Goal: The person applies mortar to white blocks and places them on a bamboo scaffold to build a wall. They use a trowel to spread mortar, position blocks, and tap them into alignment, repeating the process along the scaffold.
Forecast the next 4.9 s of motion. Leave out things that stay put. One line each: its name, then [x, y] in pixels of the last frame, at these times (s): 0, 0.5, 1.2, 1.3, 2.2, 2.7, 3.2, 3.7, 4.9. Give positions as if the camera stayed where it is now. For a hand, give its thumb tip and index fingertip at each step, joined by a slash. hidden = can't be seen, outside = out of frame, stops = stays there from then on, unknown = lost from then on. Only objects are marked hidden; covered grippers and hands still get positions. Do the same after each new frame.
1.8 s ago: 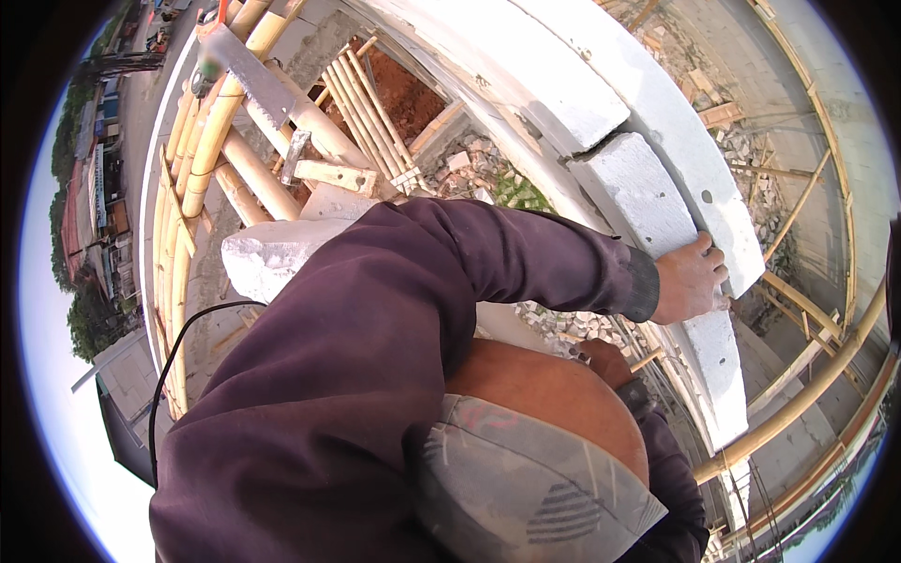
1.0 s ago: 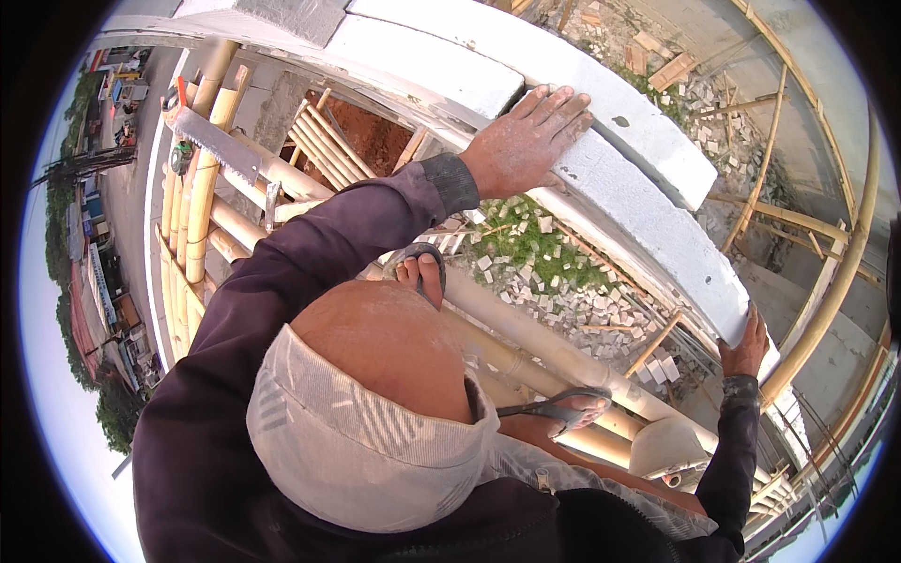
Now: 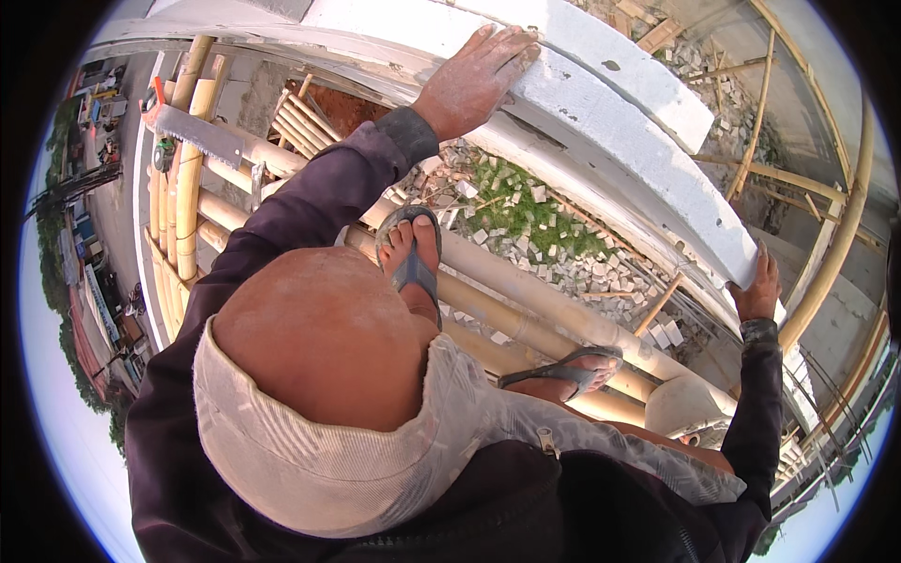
long white block: [648, 158] [637, 140] [643, 152] [641, 151] [641, 165] [620, 133] stops
wooden-handled hatchet hammer: [268, 186] [268, 186] [268, 186] [268, 186] [268, 186] [268, 186] [268, 186] [268, 186] [342, 64]
left hand: [509, 91]/[543, 52] [553, 105]/[590, 79] [534, 106]/[557, 47] [533, 106]/[558, 46] [504, 90]/[550, 37] [493, 98]/[530, 40] [485, 83]/[515, 36] [187, 193]/[176, 184] [282, 139]/[316, 140]
right hand: [735, 286]/[761, 242] [713, 254]/[739, 207] [708, 247]/[736, 201] [707, 245]/[735, 199] [810, 358]/[817, 352] [773, 266]/[775, 261] [581, 106]/[575, 92] [611, 115]/[606, 92] [425, 129]/[429, 93]

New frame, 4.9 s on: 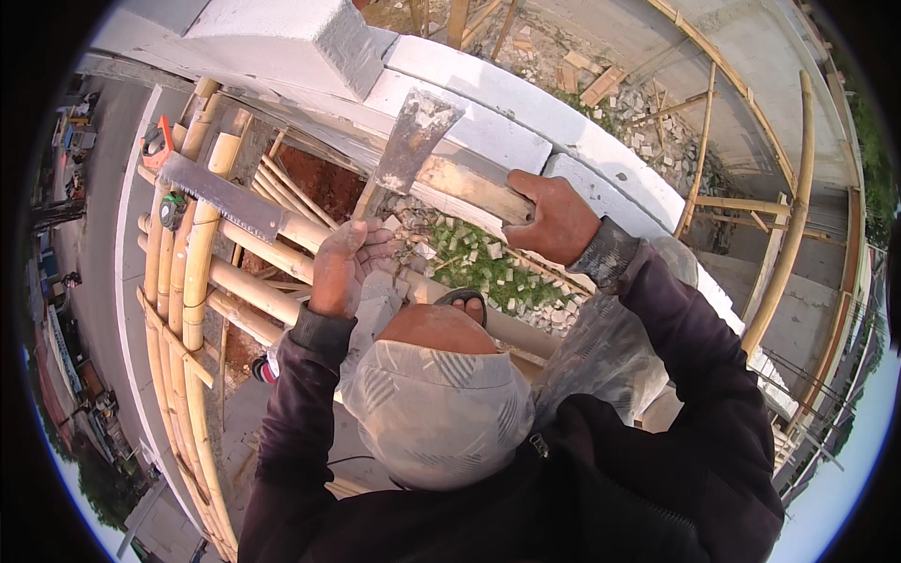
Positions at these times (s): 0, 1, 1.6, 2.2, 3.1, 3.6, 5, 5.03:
wooden-handled hatchet hammer: [458, 176] [711, 209] [598, 211] [638, 220] [613, 214] [707, 245] [698, 346] [702, 344]
left hand: [355, 224]/[379, 227] [590, 223]/[575, 207] [573, 228]/[568, 208] [585, 222]/[570, 202] [573, 228]/[568, 206] [565, 208]/[555, 199] [562, 190]/[549, 184] [562, 190]/[549, 183]
right hand: [511, 237]/[509, 205] [649, 241]/[667, 223] [603, 247]/[614, 235] [637, 264]/[647, 248] [626, 254]/[634, 238] [691, 277]/[696, 273] [678, 334]/[674, 334] [683, 336]/[679, 336]

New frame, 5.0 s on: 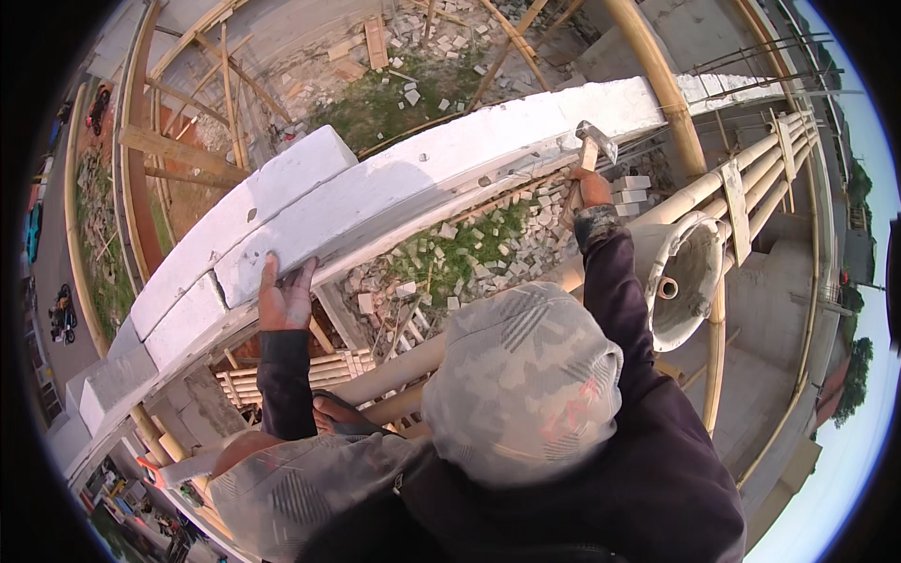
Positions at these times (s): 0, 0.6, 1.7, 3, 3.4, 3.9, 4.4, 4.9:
wooden-handled hatchet hammer: [587, 159] [579, 144] [260, 261] [261, 234] [273, 221] [291, 216] [485, 149] [582, 160]
left hand: [270, 257]/[277, 249] [276, 250]/[276, 241] [248, 285]/[304, 248] [307, 261]/[306, 242] [304, 269]/[303, 252] [264, 285]/[239, 265] [273, 289]/[262, 246] [449, 176]/[471, 112]
right hand: [568, 169]/[565, 174] [567, 156]/[569, 161] [304, 260]/[260, 245] [306, 245]/[267, 224] [319, 240]/[284, 211] [341, 237]/[303, 205] [479, 184]/[481, 160] [581, 165]/[580, 159]

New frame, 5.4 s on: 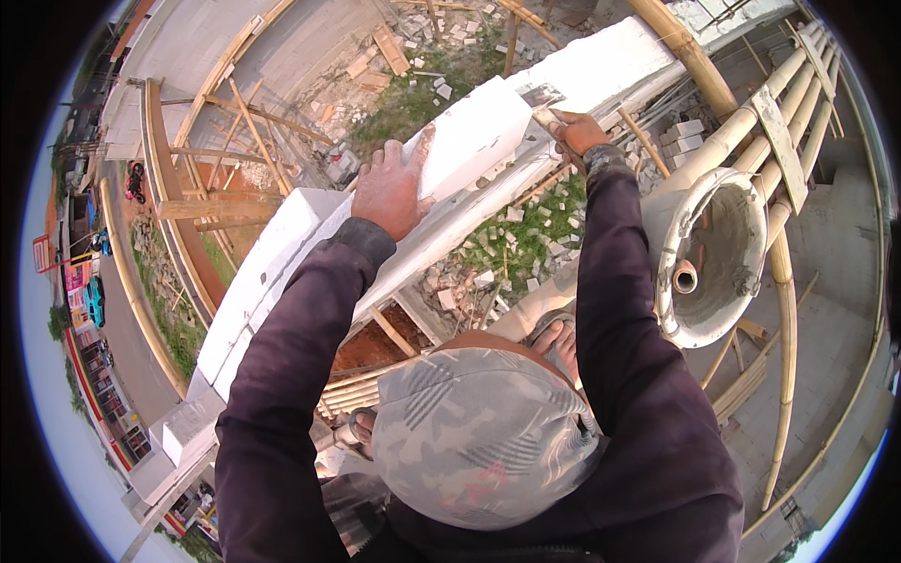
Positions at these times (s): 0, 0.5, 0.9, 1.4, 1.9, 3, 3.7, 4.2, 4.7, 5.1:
wooden-handled hatchet hammer: [553, 122] [566, 164] [532, 204] [510, 208] [520, 223] [289, 287] [287, 301] [538, 259] [594, 297] [628, 322]
left hand: [425, 200]/[425, 130] [415, 173]/[391, 138] [428, 203]/[411, 131] [427, 202]/[412, 132] [431, 181]/[414, 133] [292, 347]/[275, 336] [285, 339]/[275, 329] [262, 386]/[244, 379] [312, 382]/[317, 375] [297, 403]/[298, 380]
right hand: [548, 129]/[544, 119] [560, 171]/[556, 164] [523, 205]/[522, 203] [500, 207]/[499, 202] [513, 227]/[511, 223] [316, 291]/[280, 281] [308, 305]/[277, 298] [540, 288]/[543, 267] [607, 334]/[624, 319] [616, 346]/[635, 335]

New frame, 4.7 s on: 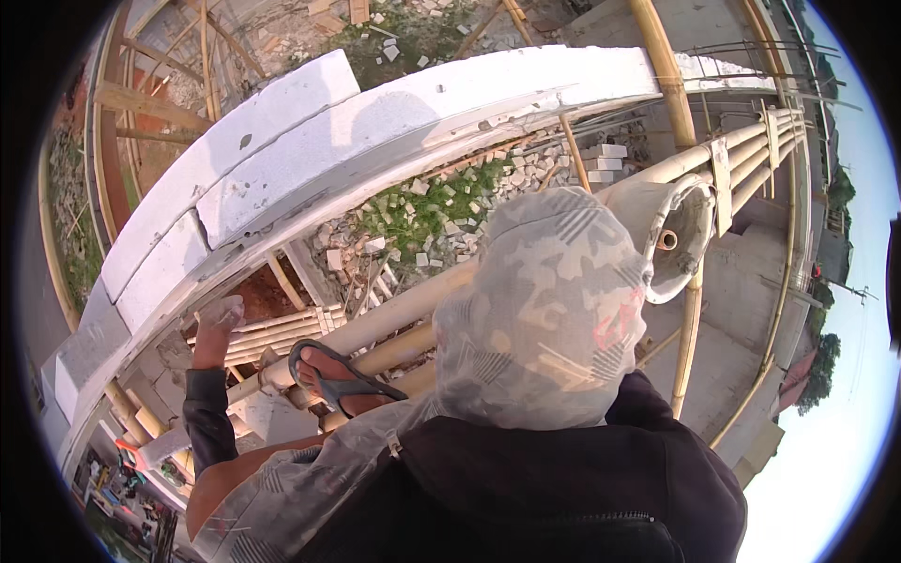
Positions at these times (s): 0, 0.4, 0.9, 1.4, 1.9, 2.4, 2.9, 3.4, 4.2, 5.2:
wooden-handled hatchet hammer: [555, 255] [575, 286] [582, 292] stops
round-bladed trowel: [667, 241] [667, 241] [667, 241] [654, 241] [541, 234] [365, 235] [266, 266] [329, 227] [512, 170] [243, 133]
left hand: [239, 307]/[241, 301] [236, 326]/[239, 295] [310, 311]/[326, 285] [309, 315]/[320, 283] [271, 332]/[259, 315] [198, 347]/[185, 321] [228, 419]/[209, 392] [240, 399]/[223, 370] [247, 341]/[238, 301] [229, 506]/[207, 498]
right hand: [563, 290]/[578, 279] [564, 304]/[579, 298] [580, 308]/[588, 299] [642, 241]/[637, 239] [702, 285]/[702, 277] [423, 220]/[424, 202] [292, 266]/[299, 247] [359, 231]/[365, 216] [530, 180]/[546, 173] [293, 135]/[278, 119]

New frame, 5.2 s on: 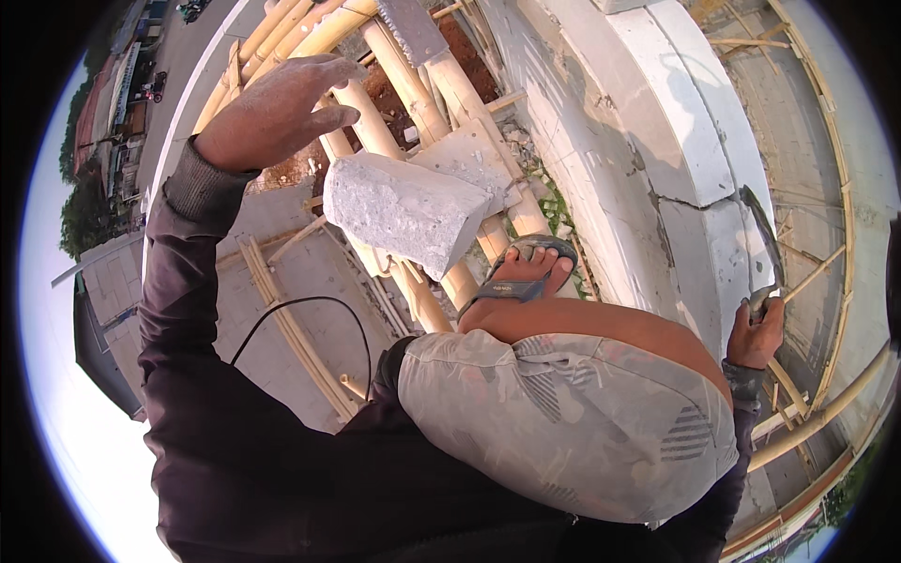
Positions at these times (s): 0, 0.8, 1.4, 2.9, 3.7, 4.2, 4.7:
round-bladed trowel: [763, 260] outside [592, 508] [587, 485] [578, 531] [619, 541] [757, 394]
mortar bucket: [622, 512] [622, 512] [604, 509] [599, 504] [608, 494] stops
left hand: [350, 109]/[354, 63] [678, 443]/[690, 421] [612, 494]/[620, 484] [621, 495]/[626, 491] [653, 491]/[655, 469] [740, 420]/[741, 390] [607, 350]/[616, 333]
right hand: [750, 306]/[765, 303] outside [586, 520]/[585, 521] [581, 494]/[576, 485] [559, 539]/[555, 530] [598, 557]/[595, 546] [750, 448]/[744, 443]

